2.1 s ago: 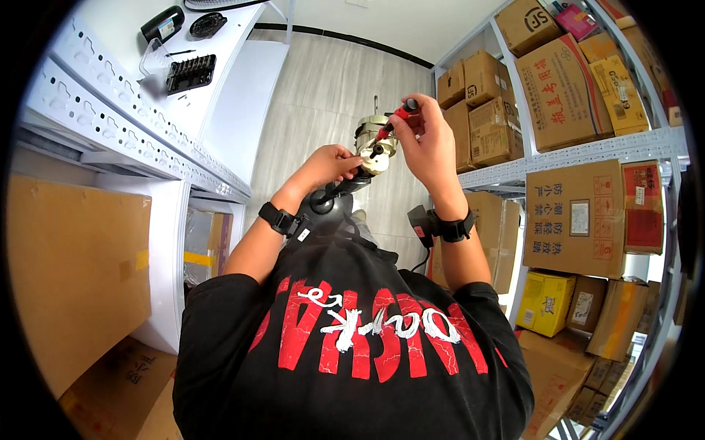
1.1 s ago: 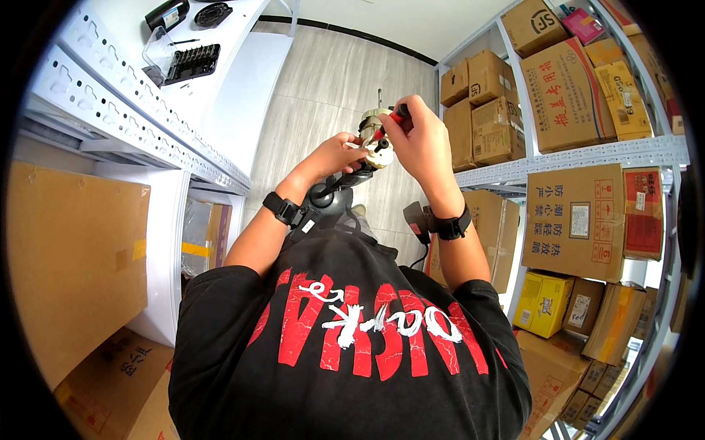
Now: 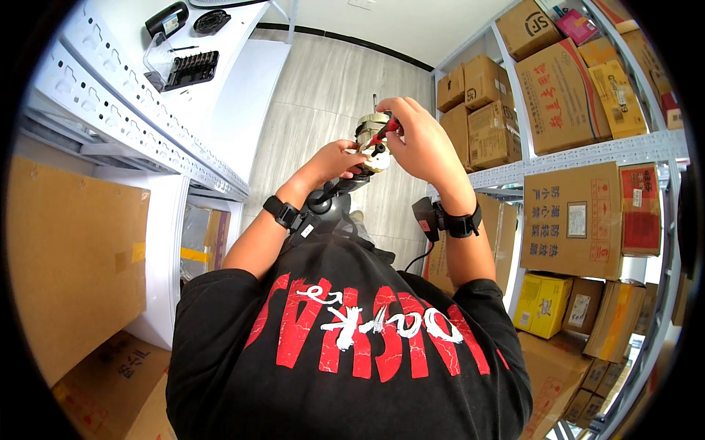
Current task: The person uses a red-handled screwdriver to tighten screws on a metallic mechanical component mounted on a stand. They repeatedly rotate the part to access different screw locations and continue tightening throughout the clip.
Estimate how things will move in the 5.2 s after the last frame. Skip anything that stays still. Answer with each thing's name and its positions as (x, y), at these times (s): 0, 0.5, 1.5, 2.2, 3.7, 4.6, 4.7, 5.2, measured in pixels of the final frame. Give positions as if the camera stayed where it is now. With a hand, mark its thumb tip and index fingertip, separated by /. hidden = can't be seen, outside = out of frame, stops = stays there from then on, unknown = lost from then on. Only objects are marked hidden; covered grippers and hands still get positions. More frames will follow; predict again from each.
red and black screwdriver: (384, 132) (384, 134) (381, 137) (388, 129) (389, 137) (481, 147) (488, 156) (495, 166)
left hand: (366, 158)/(361, 152) (359, 155)/(355, 141) (359, 151)/(358, 147) (358, 152)/(358, 147) (362, 153)/(364, 144) (220, 66)/(220, 62) (202, 69)/(201, 66) (202, 80)/(204, 77)
right hand: (382, 124)/(385, 113) (385, 125)/(392, 121) (388, 129)/(391, 118) (389, 129)/(392, 118) (394, 131)/(404, 125) (504, 154)/(508, 151) (510, 164)/(514, 162) (511, 171)/(515, 168)

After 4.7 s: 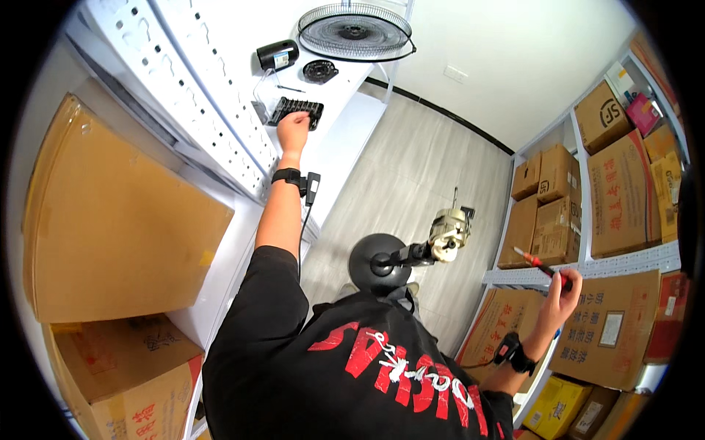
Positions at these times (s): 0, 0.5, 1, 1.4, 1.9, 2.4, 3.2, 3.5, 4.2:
red and black screwdriver: (541, 265) (546, 273) (542, 261) (512, 253) (484, 267) (467, 278) (465, 274) (465, 273) (458, 271)
left hand: (306, 117)/(306, 114) (304, 125)/(305, 122) (316, 115)/(319, 109) (403, 197)/(409, 185) (437, 252)/(459, 216) (445, 249)/(463, 206) (442, 257)/(452, 208) stops
right hand: (558, 275)/(562, 274) (559, 279)/(563, 277) (553, 268)/(558, 263) (527, 255)/(532, 250) (488, 277)/(497, 277) (470, 293)/(478, 294) (468, 294)/(476, 294) (469, 288)/(475, 285) (457, 282)/(455, 285)

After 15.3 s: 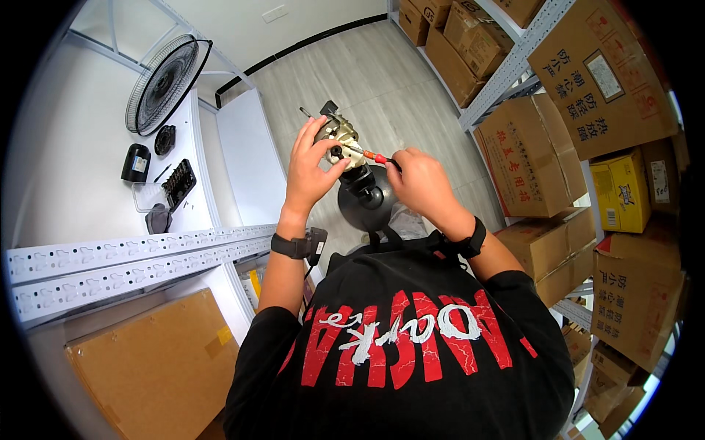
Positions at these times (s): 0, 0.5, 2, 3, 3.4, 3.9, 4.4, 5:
red and black screwdriver: (379, 158) (382, 159) (380, 163) (393, 157) (405, 154) (413, 132) (404, 118) (396, 106)
left hand: (346, 161)/(338, 145) (347, 160)/(340, 142) (346, 159)/(340, 149) (344, 154)/(346, 143) (347, 148)/(349, 144) (339, 149)/(337, 147) (322, 153)/(322, 150) (216, 195)/(210, 195)
right hand: (390, 168)/(398, 167) (394, 170)/(402, 166) (389, 171)/(397, 168) (402, 170)/(410, 166) (414, 167)/(421, 161) (426, 142)/(430, 137) (417, 122)/(420, 117) (406, 109)/(409, 106)

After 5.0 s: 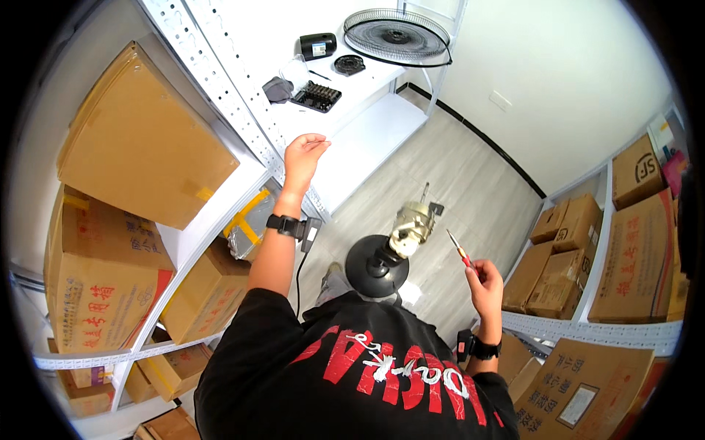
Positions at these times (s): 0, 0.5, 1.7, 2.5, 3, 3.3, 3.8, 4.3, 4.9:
red and black screwdriver: (466, 260) (480, 287) (471, 288) (470, 283) (461, 257) (421, 244) (417, 246) (429, 236) (431, 225)
left hand: (327, 143)/(325, 137) (322, 109)/(321, 106) (361, 161)/(363, 158) (386, 231)/(384, 210) (387, 228)/(388, 233) (386, 234)/(385, 226) (389, 243)/(388, 230) stops
right hand: (467, 268)/(471, 269) (478, 294)/(478, 297) (465, 299)/(468, 296) (466, 299)/(474, 292) (449, 267)/(456, 275) (417, 256)/(418, 254) (411, 257)/(411, 259) (415, 250)/(412, 246) (412, 240)/(416, 246)

